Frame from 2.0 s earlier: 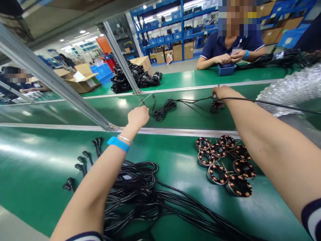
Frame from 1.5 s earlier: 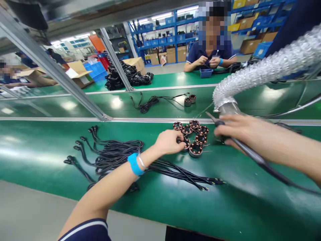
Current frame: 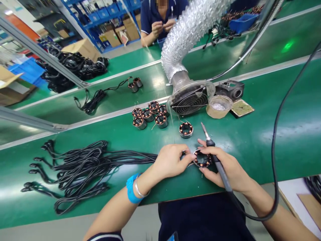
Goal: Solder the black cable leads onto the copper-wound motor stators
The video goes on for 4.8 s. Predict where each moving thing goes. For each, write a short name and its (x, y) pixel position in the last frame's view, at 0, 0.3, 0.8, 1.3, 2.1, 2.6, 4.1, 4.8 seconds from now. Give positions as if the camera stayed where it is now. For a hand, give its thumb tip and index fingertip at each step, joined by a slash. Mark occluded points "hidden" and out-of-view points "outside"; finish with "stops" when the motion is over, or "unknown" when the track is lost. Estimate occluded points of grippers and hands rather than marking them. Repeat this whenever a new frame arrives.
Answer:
soldering iron: (216, 158) (217, 162) (216, 158) (216, 158) (211, 153) (212, 154) (223, 165) (229, 166)
copper-wound motor stator: (202, 158) (202, 160) (200, 159) (201, 159) (199, 155) (198, 157) (204, 158) (209, 156)
thin solder wire: (171, 114) (148, 89) (147, 94) (143, 93) (186, 94) (158, 90) (142, 93) (143, 87)
left hand: (195, 156)/(191, 158) (192, 158)/(181, 165) (191, 150)/(187, 163) (193, 150)/(188, 159) (191, 151)/(187, 155) (197, 148)/(190, 154) (203, 164)/(202, 171) (197, 175)/(196, 176)
right hand: (205, 165)/(201, 152) (203, 165)/(204, 155) (203, 164)/(203, 154) (204, 165)/(204, 155) (198, 150)/(198, 145) (197, 151)/(197, 143) (204, 164)/(206, 150) (208, 162)/(210, 145)

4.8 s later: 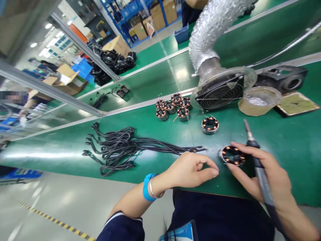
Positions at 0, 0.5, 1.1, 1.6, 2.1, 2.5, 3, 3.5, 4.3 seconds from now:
soldering iron: (260, 171) (262, 168) (264, 164) (269, 168) (255, 165) (251, 162) (258, 157) (256, 161) (301, 164)
copper-wound motor stator: (233, 156) (236, 155) (242, 155) (240, 158) (240, 150) (235, 152) (236, 151) (238, 150) (243, 147)
black power cable: hidden (114, 152) (143, 132) (141, 131) (143, 131) (144, 131) (145, 130) (147, 129) (150, 128)
thin solder wire: (169, 77) (171, 71) (203, 91) (185, 60) (177, 68) (189, 69) (173, 78) (174, 73) (179, 79)
left hand: (217, 173)/(215, 174) (139, 120)/(138, 123) (232, 157)/(215, 153) (227, 156)/(217, 169) (227, 146)/(221, 152) (222, 152)/(219, 156) (221, 150)/(216, 156) (228, 146)/(219, 152) (219, 141)/(218, 145)

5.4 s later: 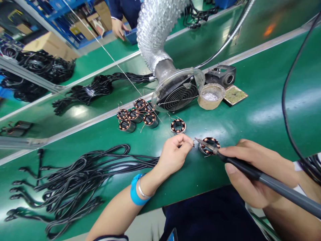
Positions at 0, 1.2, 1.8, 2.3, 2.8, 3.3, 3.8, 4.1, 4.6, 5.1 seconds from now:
soldering iron: (251, 171) (222, 150) (239, 153) (258, 160) (259, 168) (255, 184) (261, 180) (262, 180) (265, 168) (239, 164)
thin solder wire: (135, 88) (135, 89) (128, 94) (129, 93) (129, 93) (130, 94) stops
left hand: (192, 141)/(191, 148) (197, 144)/(191, 151) (196, 145)/(190, 153) (193, 147)/(190, 154) (193, 147)/(191, 154) (193, 146)/(190, 155) (194, 147)/(190, 155) (194, 146)/(190, 154) (194, 146)/(190, 154) (194, 148)/(191, 160)
right hand: (228, 161)/(221, 152) (202, 144)/(194, 139) (218, 145)/(211, 133) (237, 154)/(232, 148) (234, 159)/(228, 156) (231, 171)/(225, 164) (240, 171)/(234, 164) (241, 170)/(234, 163) (243, 164)/(250, 145) (212, 152)/(209, 149)

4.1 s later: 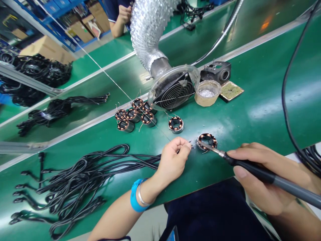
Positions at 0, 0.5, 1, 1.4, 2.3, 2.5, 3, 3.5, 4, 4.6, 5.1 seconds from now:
soldering iron: (256, 171) (258, 159) (235, 157) (226, 156) (224, 152) (224, 152) (247, 160) (264, 173) (264, 186) (271, 180) (272, 173)
left hand: (191, 143)/(188, 151) (191, 143)/(188, 151) (192, 144)/(189, 156) (193, 149)/(191, 155) (199, 143)/(187, 154) (198, 141)/(189, 152) (199, 146)/(193, 157) (198, 146)/(193, 156) (198, 146)/(193, 157) (199, 147)/(193, 159) (199, 147)/(192, 159)
right hand: (236, 163)/(229, 156) (238, 157)/(243, 138) (208, 147)/(205, 145) (203, 149)/(200, 152) (205, 146)/(203, 144) (201, 145)/(200, 142) (224, 152)/(222, 141) (241, 166)/(233, 159) (239, 173)/(229, 168) (250, 172)/(240, 164) (249, 168)/(242, 161)

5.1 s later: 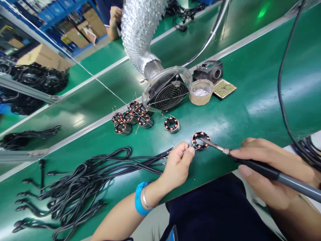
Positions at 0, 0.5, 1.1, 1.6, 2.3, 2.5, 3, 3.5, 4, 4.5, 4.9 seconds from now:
soldering iron: (261, 167) (240, 116) (218, 150) (217, 146) (214, 145) (213, 143) (207, 144) (208, 146) (223, 149) (208, 133) (213, 132)
copper-wound motor stator: (201, 141) (201, 141) (198, 140) (198, 139) (197, 140) (198, 141) (194, 143) (195, 144) (206, 160) (213, 169) (213, 169)
copper-wound motor stator: (172, 125) (172, 125) (172, 125) (172, 125) (172, 125) (172, 125) (172, 125) (172, 125) (173, 125) (194, 139) (197, 138)
black power cable: (113, 152) (111, 153) (112, 151) (112, 151) (110, 152) (109, 153) (108, 154) (108, 156) stops
thin solder wire: (122, 99) (118, 97) (122, 95) (117, 97) (124, 92) (122, 95) (124, 89) (144, 90) (157, 93) (154, 58) (159, 89)
left hand: (194, 146)/(188, 158) (194, 145)/(192, 155) (193, 145)/(190, 149) (194, 145)/(189, 149) (193, 141)/(190, 146) (192, 142)/(190, 146) (184, 145)/(185, 153) (189, 153)/(191, 149) (171, 136)/(170, 123) (177, 129)/(180, 130) (184, 130)/(181, 134)
right hand: (241, 164)/(233, 157) (222, 109)/(219, 97) (201, 148)/(197, 146) (200, 146)/(197, 140) (198, 145)/(193, 139) (197, 144)/(191, 137) (192, 146)/(184, 137) (192, 143)/(186, 139) (205, 153)/(204, 142) (200, 144)/(192, 132) (199, 145)/(196, 128)

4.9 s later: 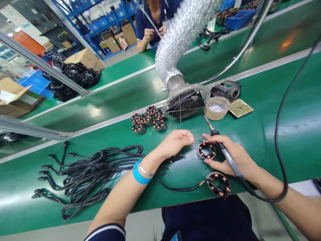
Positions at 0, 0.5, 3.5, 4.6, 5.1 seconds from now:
soldering iron: (223, 148) (224, 149) (222, 149) (222, 152) (224, 156)
copper-wound motor stator: (207, 151) (207, 151) (209, 154) (210, 154) (211, 156)
black power cable: hidden hidden (95, 177) (122, 167) (123, 166)
thin solder wire: (180, 100) (179, 105) (149, 96) (163, 110) (162, 104)
left hand: (196, 140)/(191, 144) (202, 139)/(197, 146) (141, 147)/(139, 149) (192, 146)/(190, 158) (192, 148)/(192, 153)
right hand: (207, 158)/(207, 141) (210, 158)/(208, 141) (206, 161)/(206, 143) (198, 152)/(201, 138) (199, 152)/(202, 138)

